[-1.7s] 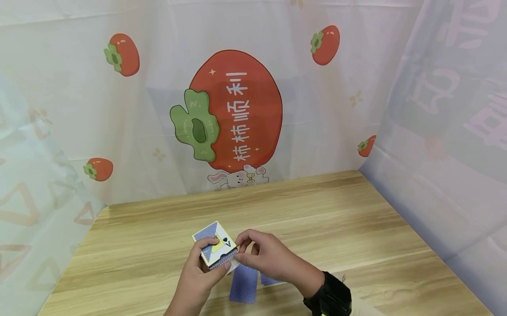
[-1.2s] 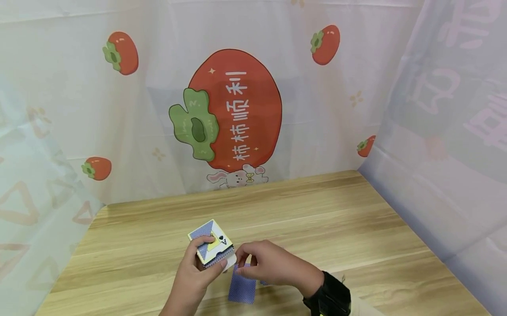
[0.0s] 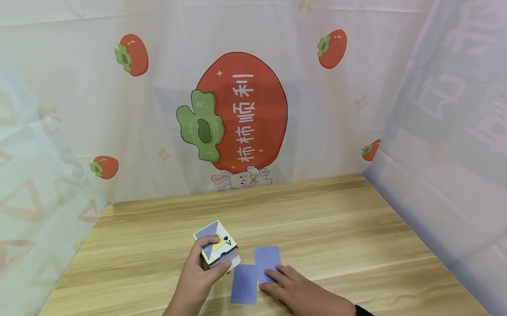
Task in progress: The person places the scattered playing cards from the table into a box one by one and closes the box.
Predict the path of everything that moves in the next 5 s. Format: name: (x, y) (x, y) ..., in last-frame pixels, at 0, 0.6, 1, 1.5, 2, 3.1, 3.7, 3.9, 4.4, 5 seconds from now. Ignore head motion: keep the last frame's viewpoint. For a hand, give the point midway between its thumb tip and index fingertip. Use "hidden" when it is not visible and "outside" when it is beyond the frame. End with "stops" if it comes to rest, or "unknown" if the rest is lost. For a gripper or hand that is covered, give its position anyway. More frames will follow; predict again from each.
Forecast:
blue-backed playing card: (269, 264) (264, 262) (263, 261) (262, 262) (262, 269) (255, 262) (261, 242) (263, 238) (252, 255) (245, 261)
right hand: (262, 307) (250, 281) (253, 269) (252, 264) (249, 273) (248, 259) (256, 241) (258, 234) (244, 244) (237, 251)

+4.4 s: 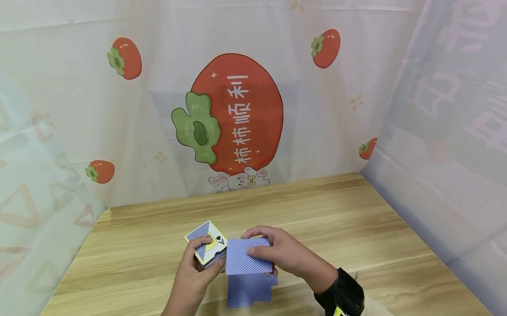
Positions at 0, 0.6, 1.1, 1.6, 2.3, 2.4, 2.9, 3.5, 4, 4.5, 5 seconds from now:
playing card box: (206, 243) (209, 244) (211, 243) (208, 242) (217, 245) (218, 246) (238, 259) (223, 251) (209, 244) stops
blue-backed playing card: (249, 256) (242, 263) (235, 260) (240, 256) (245, 260) (245, 260) hidden hidden hidden hidden hidden
blue-backed playing card: (261, 287) (261, 287) (261, 287) (261, 287) hidden hidden hidden hidden hidden (257, 276) (257, 271)
left hand: (213, 251) (215, 252) (218, 254) (217, 253) (227, 259) (228, 259) (247, 277) (228, 263) (214, 253) stops
right hand: (241, 246) (234, 253) (231, 249) (237, 246) (241, 241) (240, 241) (243, 241) (230, 249) (235, 285) (232, 312) (218, 311)

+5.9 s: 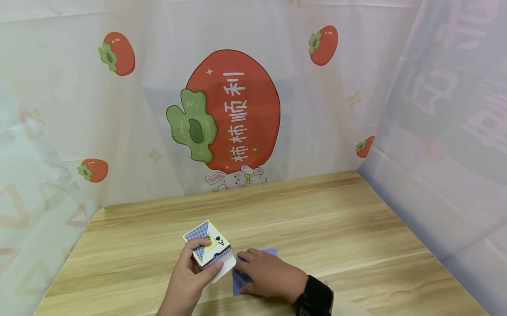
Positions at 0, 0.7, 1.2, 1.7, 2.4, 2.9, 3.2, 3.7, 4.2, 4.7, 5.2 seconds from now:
blue-backed playing card: hidden (267, 282) (273, 293) (273, 293) (267, 282) (274, 284) (277, 285) (278, 286) (277, 284) stops
blue-backed playing card: (244, 277) (249, 280) (249, 286) (248, 289) stops
right hand: (231, 281) (249, 280) (246, 283) (248, 293) (254, 286) (261, 283) (261, 284) (260, 282) (257, 282) stops

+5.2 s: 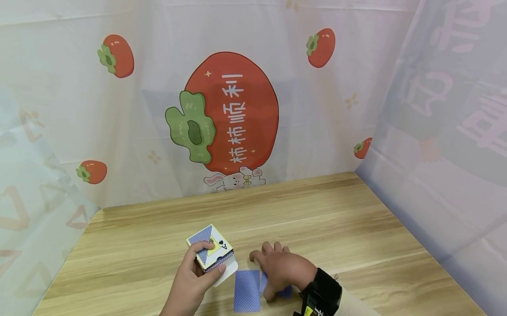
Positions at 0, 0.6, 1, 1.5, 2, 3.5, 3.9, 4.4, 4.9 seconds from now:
blue-backed playing card: (275, 282) (275, 279) (275, 278) (269, 277) (268, 280) (241, 264) (238, 275) (236, 272) (232, 265)
blue-backed playing card: hidden hidden (286, 285) (297, 308) stops
right hand: (255, 282) (257, 275) (256, 273) (254, 274) (258, 281) (233, 249) (228, 265) (227, 260) (227, 252)

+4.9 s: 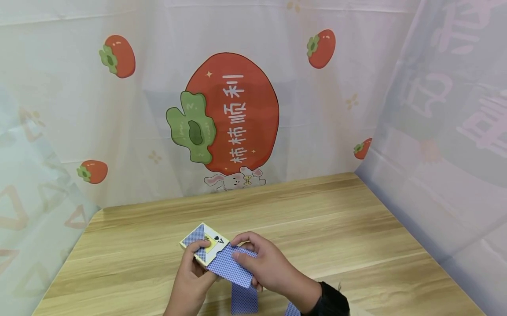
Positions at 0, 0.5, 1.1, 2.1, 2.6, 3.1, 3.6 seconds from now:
playing card box: (204, 244) (203, 244) (209, 245) (194, 239) (180, 234) (184, 235) (188, 237)
blue-backed playing card: (295, 309) (295, 309) (295, 309) (295, 309) (295, 309) (292, 315) (280, 315)
left hand: (211, 257) (211, 255) (215, 259) (199, 249) (184, 243) (189, 245) (192, 247)
right hand: (227, 252) (227, 254) (228, 250) (249, 249) (289, 304) outside outside

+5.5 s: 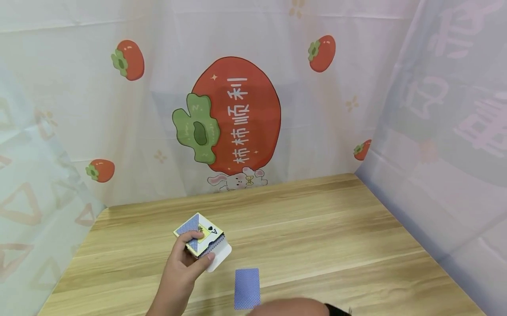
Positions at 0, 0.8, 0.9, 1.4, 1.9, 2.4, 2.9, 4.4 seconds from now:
playing card box: (200, 236) (207, 237) (207, 237) (207, 236) (207, 238) stops
blue-backed playing card: hidden (234, 265) (235, 265) (236, 265) (237, 262) (235, 261) (228, 254) hidden
left hand: (204, 246) (211, 249) (212, 249) (212, 248) (213, 249) stops
right hand: outside (227, 258) (228, 257) (228, 258) (229, 255) (229, 251) (231, 245) (272, 265)

